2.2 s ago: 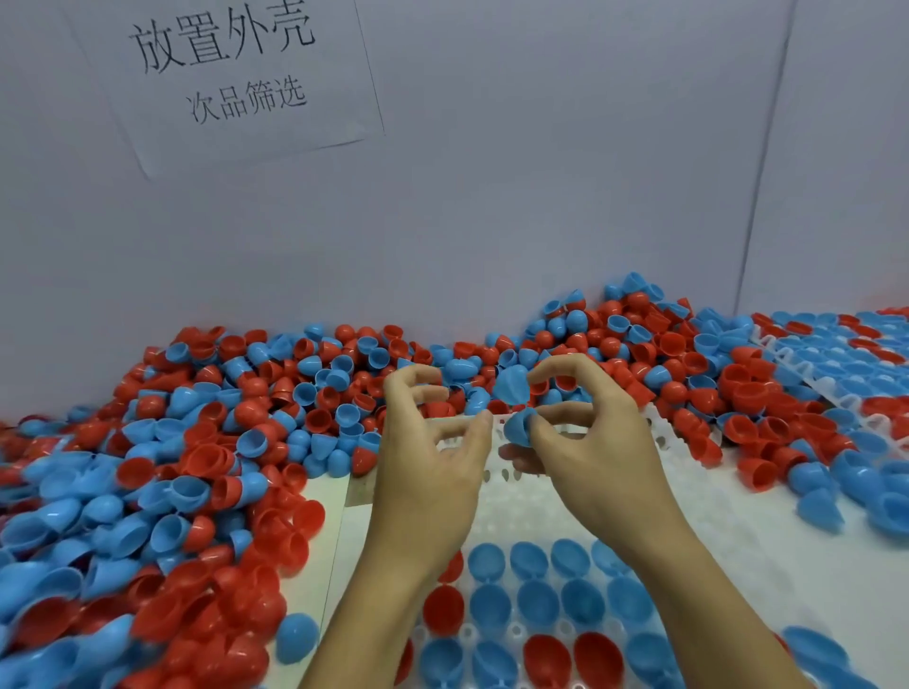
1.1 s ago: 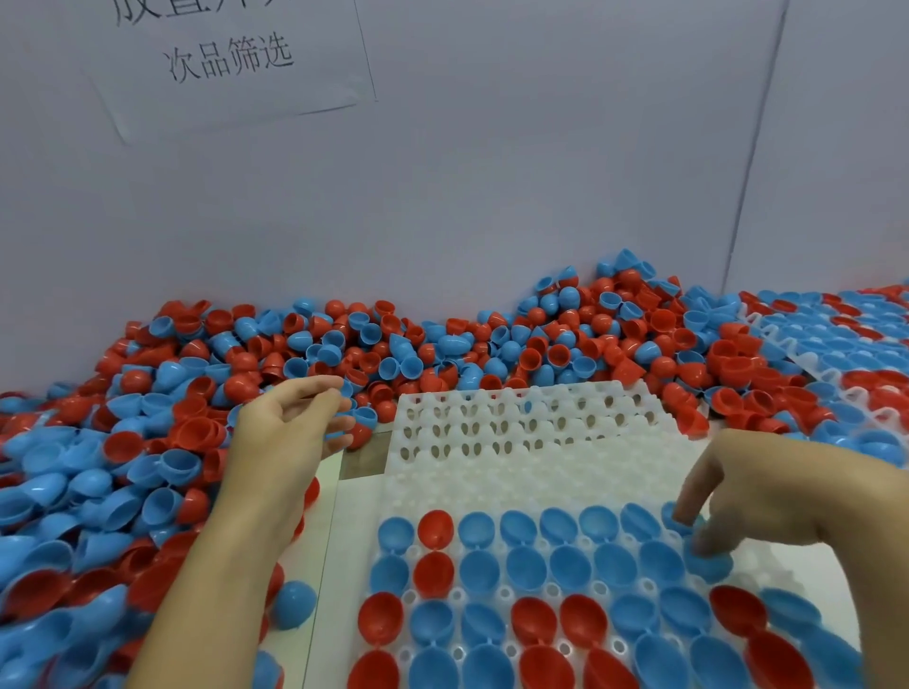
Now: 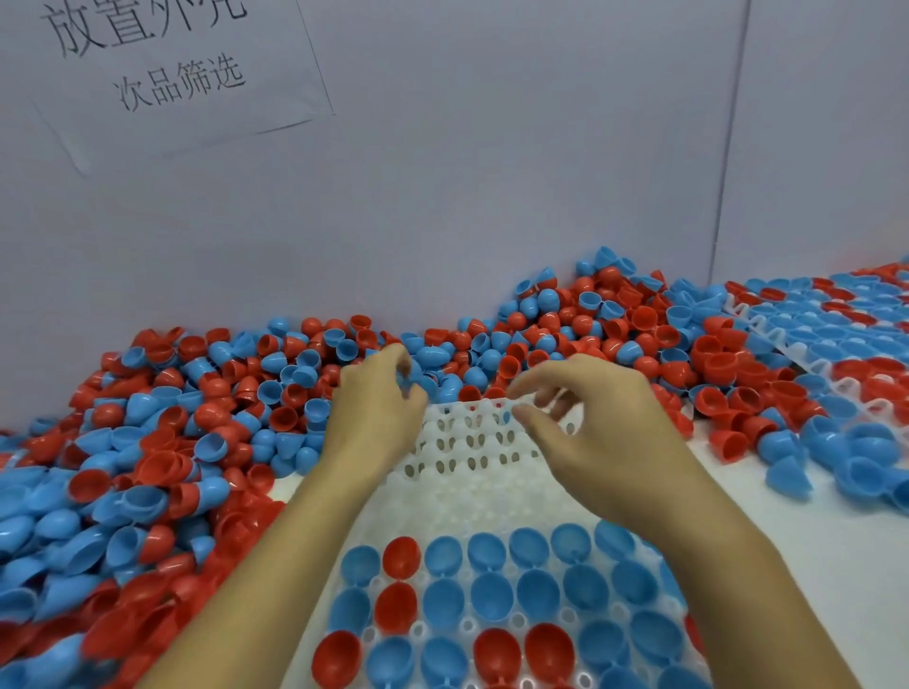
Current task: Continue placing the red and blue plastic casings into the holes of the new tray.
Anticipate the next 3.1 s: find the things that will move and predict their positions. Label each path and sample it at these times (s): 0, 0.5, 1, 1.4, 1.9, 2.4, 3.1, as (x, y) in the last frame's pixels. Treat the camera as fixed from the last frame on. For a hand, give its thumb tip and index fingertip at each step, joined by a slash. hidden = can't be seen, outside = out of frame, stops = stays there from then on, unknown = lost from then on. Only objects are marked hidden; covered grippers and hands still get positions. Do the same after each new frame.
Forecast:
blue double-cup casing: (415, 381) (597, 435) (715, 561) (703, 548) stops
handful of red and blue casings: hidden hidden hidden (281, 376) (283, 376) (266, 363) (195, 360)
left hand: (412, 382)/(417, 375) (539, 421)/(541, 393) (352, 384)/(351, 363) (334, 376)/(297, 326) (325, 388)/(299, 342) (304, 358)/(273, 337) (198, 315)/(192, 324)
right hand: (513, 404)/(501, 392) (589, 432)/(578, 418) (699, 559)/(676, 535) (662, 431)/(628, 455) (682, 373)/(653, 368) (667, 368)/(639, 361) (546, 386)/(519, 382)

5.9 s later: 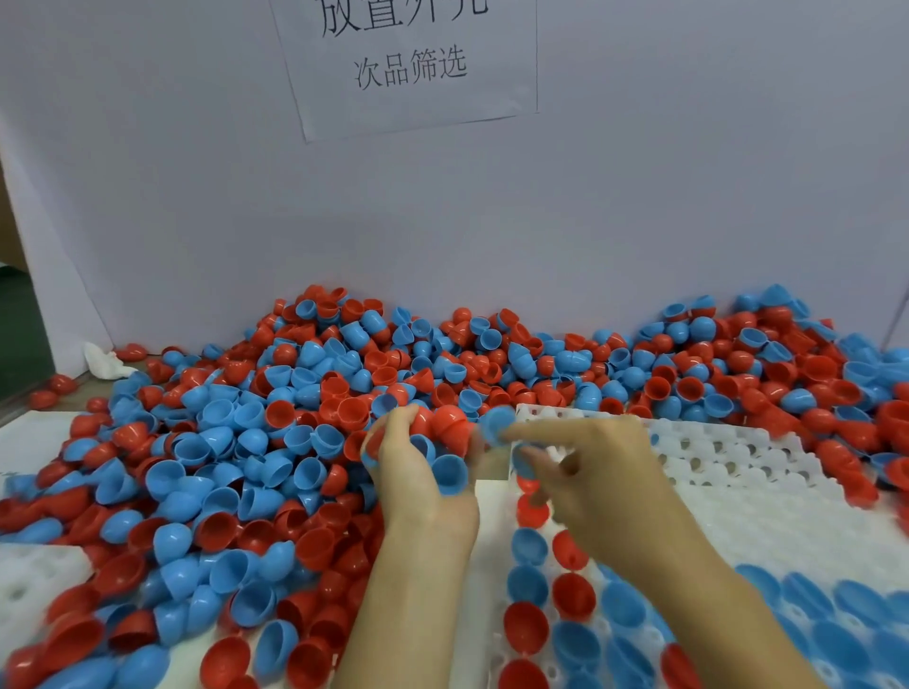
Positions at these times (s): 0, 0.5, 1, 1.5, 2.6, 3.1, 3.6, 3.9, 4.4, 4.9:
handful of red and blue casings: (423, 445) (430, 445) (442, 446) (450, 442) (474, 443) (469, 443) (497, 443) (498, 443) (490, 439) (466, 436)
blue double-cup casing: (508, 440) (566, 473) (567, 487) (568, 502) stops
blue double-cup casing: (438, 463) (437, 466) (458, 468) (546, 432) (609, 509) stops
red double-cup casing: hidden hidden hidden hidden (524, 432) (511, 433) (646, 516) stops
left hand: (427, 398)/(430, 408) (441, 398)/(435, 405) (461, 400)/(458, 408) (458, 401)/(456, 419) (496, 397)/(490, 396) (495, 408)/(476, 397) (512, 406)/(495, 396) (516, 407)/(499, 395) (515, 413)/(512, 402) (487, 414)/(462, 398)
right hand: (529, 449)/(494, 434) (564, 468)/(556, 451) (496, 459)/(469, 445) (550, 434)/(541, 419) (542, 410)/(517, 422) (511, 425)/(505, 430) (651, 515)/(635, 503) (636, 470)/(620, 454) (535, 469)/(517, 451) (523, 429)/(541, 420)

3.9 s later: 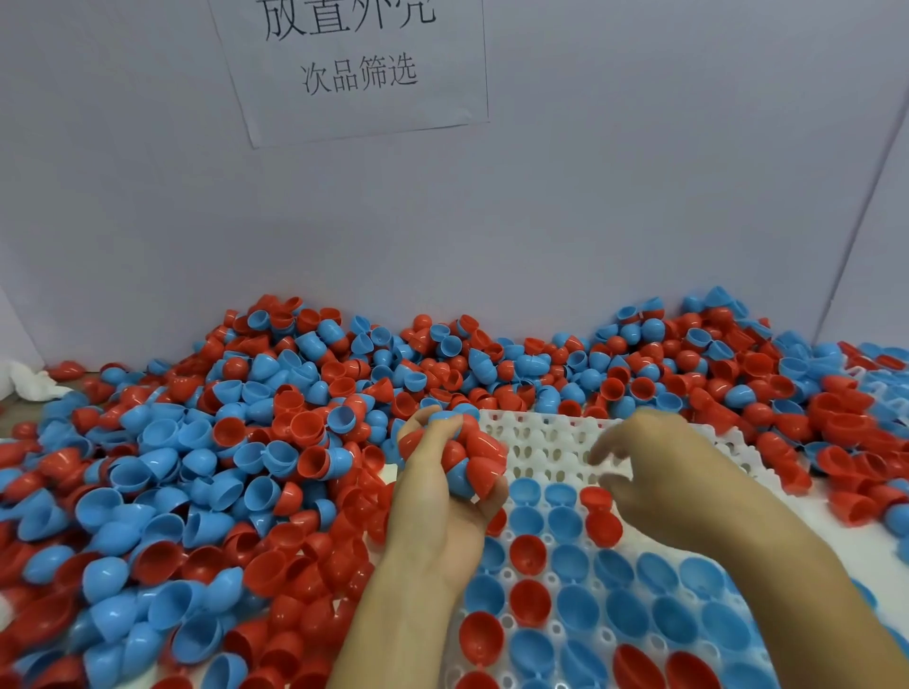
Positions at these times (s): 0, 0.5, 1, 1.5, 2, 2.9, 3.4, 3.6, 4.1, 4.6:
handful of red and blue casings: (456, 452) (448, 448) (424, 446) (410, 435) (442, 439) (458, 444) (441, 435) (435, 434) (443, 439) (450, 436)
red double-cup casing: (483, 460) (473, 461) (472, 455) (555, 431) (637, 518) hidden hidden hidden (638, 519) (638, 519)
red double-cup casing: hidden hidden hidden hidden hidden (513, 419) (514, 429) (498, 434) (669, 460) (678, 527)
left hand: (472, 414)/(456, 403) (472, 420)/(470, 409) (445, 423)/(419, 408) (439, 420)/(406, 392) (474, 416)/(451, 397) (479, 413)/(474, 410) (470, 411)/(449, 404) (466, 411)/(450, 400) (480, 414)/(457, 401) (490, 419)/(470, 407)
right hand: (591, 471)/(576, 457) (492, 477)/(472, 459) (478, 437)/(496, 428) (548, 431)/(566, 392) (646, 517)/(598, 475) (526, 388)/(507, 405) (513, 415)/(502, 423) (498, 434)/(511, 410) (674, 457)/(656, 409) (702, 516)/(673, 529)

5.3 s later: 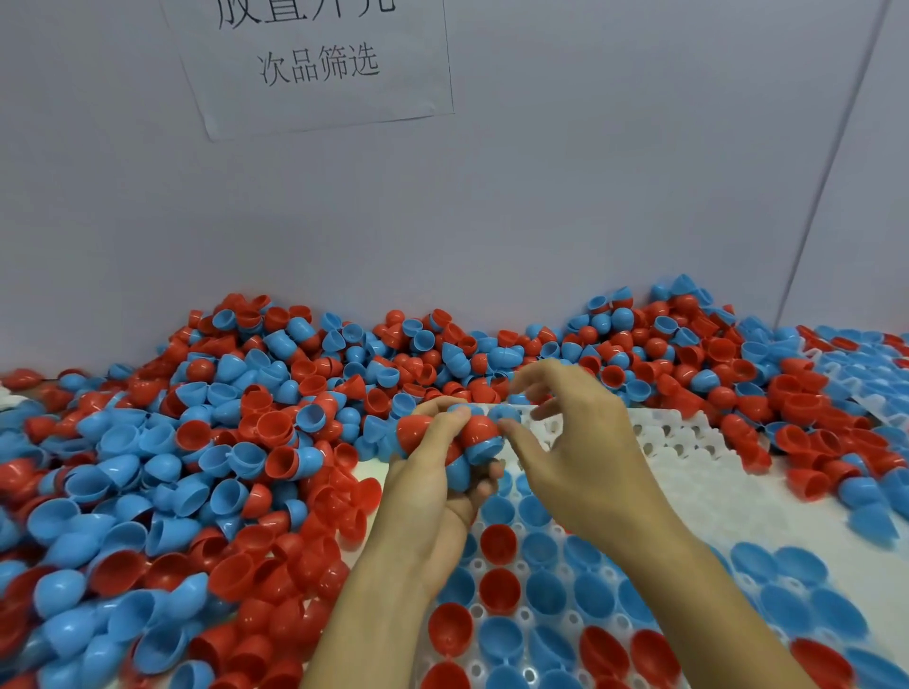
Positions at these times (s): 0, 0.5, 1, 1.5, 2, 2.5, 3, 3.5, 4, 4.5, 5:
handful of red and blue casings: (452, 439) (470, 450) (450, 451) (450, 454) (420, 444) (418, 448) (433, 450) (436, 452) (440, 454) (426, 437) (438, 443)
blue double-cup casing: (497, 416) (500, 416) (663, 425) (679, 503) stops
blue single-cup casing: hidden (503, 482) (472, 462) (479, 463) (455, 433) (500, 410) (452, 273) hidden hidden hidden hidden
red double-cup casing: hidden hidden hidden hidden hidden (434, 434) (459, 447) (464, 433) (498, 437) (487, 432) (724, 466)
left hand: (475, 407)/(477, 406) (504, 429)/(511, 406) (469, 416)/(470, 399) (475, 417)/(478, 423) (440, 403)/(474, 410) (443, 411)/(453, 417) (464, 429)/(464, 433) (476, 404)/(494, 416) (488, 426)/(485, 449) (470, 420)/(480, 438) (507, 451)/(482, 453)
right hand: (498, 415)/(498, 397) (503, 427)/(495, 424) (656, 410)/(649, 409) (681, 493)/(664, 475) (447, 446)/(453, 445) (501, 402)/(487, 413) (478, 314)/(499, 268) (469, 417)/(464, 412) (509, 402)/(497, 405) (481, 437)/(495, 417) (719, 471)/(705, 456)

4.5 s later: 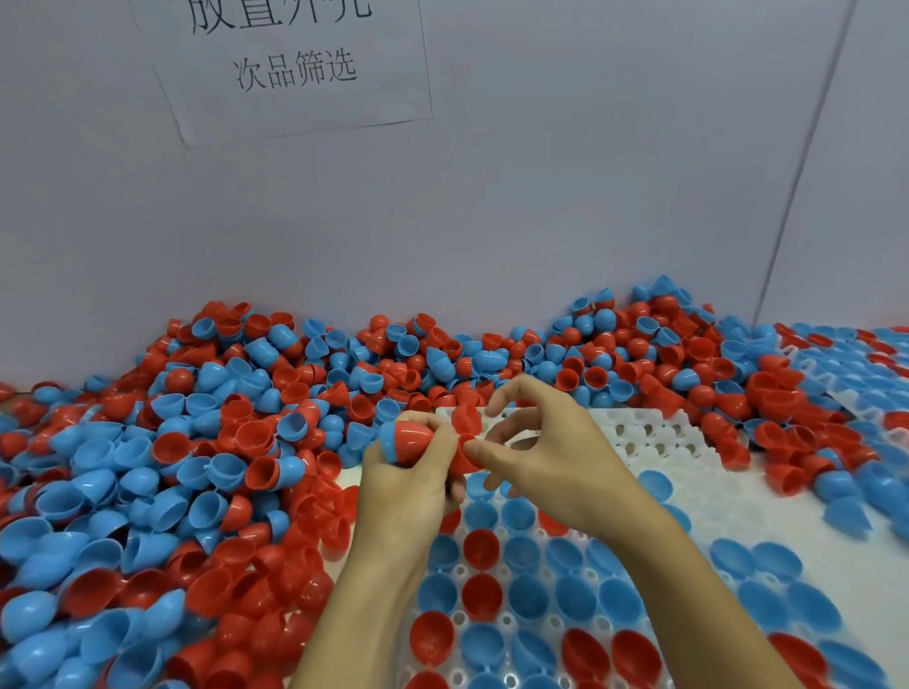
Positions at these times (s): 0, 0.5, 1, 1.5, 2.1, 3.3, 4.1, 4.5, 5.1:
handful of red and blue casings: (406, 443) (418, 449) (443, 467) (465, 476) hidden hidden hidden hidden hidden
red double-cup casing: (466, 438) (702, 464) (704, 509) stops
blue single-cup casing: (388, 442) (401, 447) (443, 432) (487, 417) (497, 411) hidden hidden hidden hidden
red double-cup casing: hidden hidden hidden hidden (477, 434) (604, 405) (737, 508) stops
left hand: (451, 425)/(460, 444) (488, 455)/(463, 458) (445, 402)/(463, 445) (475, 422)/(500, 434) (489, 441)/(479, 415) (337, 396)/(246, 366) (502, 364)/(497, 337) (629, 364)/(591, 318) (590, 366)/(579, 323)
right hand: (461, 442)/(475, 422) (698, 469)/(684, 455) (661, 451)/(634, 430) (496, 423)/(475, 396) (499, 417)/(494, 417) (604, 410)/(595, 409) (720, 488)/(719, 488) (700, 412)/(697, 419) (683, 401)/(679, 412)

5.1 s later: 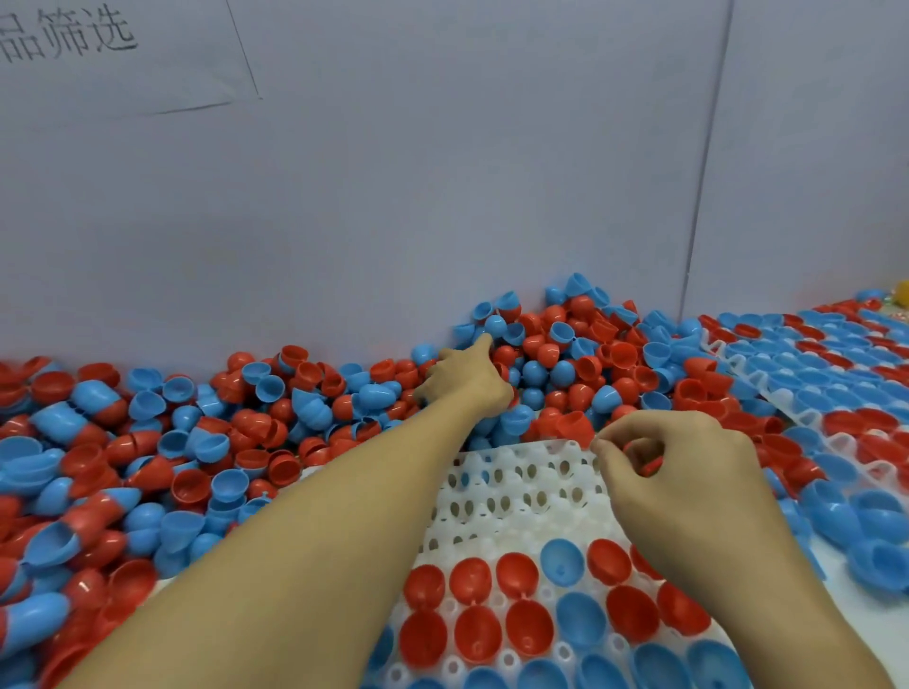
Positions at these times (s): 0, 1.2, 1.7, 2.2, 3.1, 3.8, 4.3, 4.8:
handful of mostly blue casings: (476, 381) (56, 503) (44, 536) (29, 572) (11, 589) (44, 551) (17, 553) (70, 540)
blue double-cup casing: hidden hidden (69, 634) (181, 458) (251, 579) stops
blue double-cup casing: hidden hidden hidden hidden (121, 584) (116, 598) (325, 517) (345, 547)
red double-cup casing: hidden hidden hidden hidden (62, 615) (106, 612) (91, 611) (133, 598)
left hand: (503, 388)/(489, 336) outside/(20, 434) unknown
right hand: (591, 441)/(585, 459) (248, 519)/(208, 528) (68, 663)/(28, 616) (194, 473)/(187, 501) (75, 557)/(60, 593) (46, 572)/(36, 604) (304, 500)/(322, 532) (349, 534)/(305, 509)

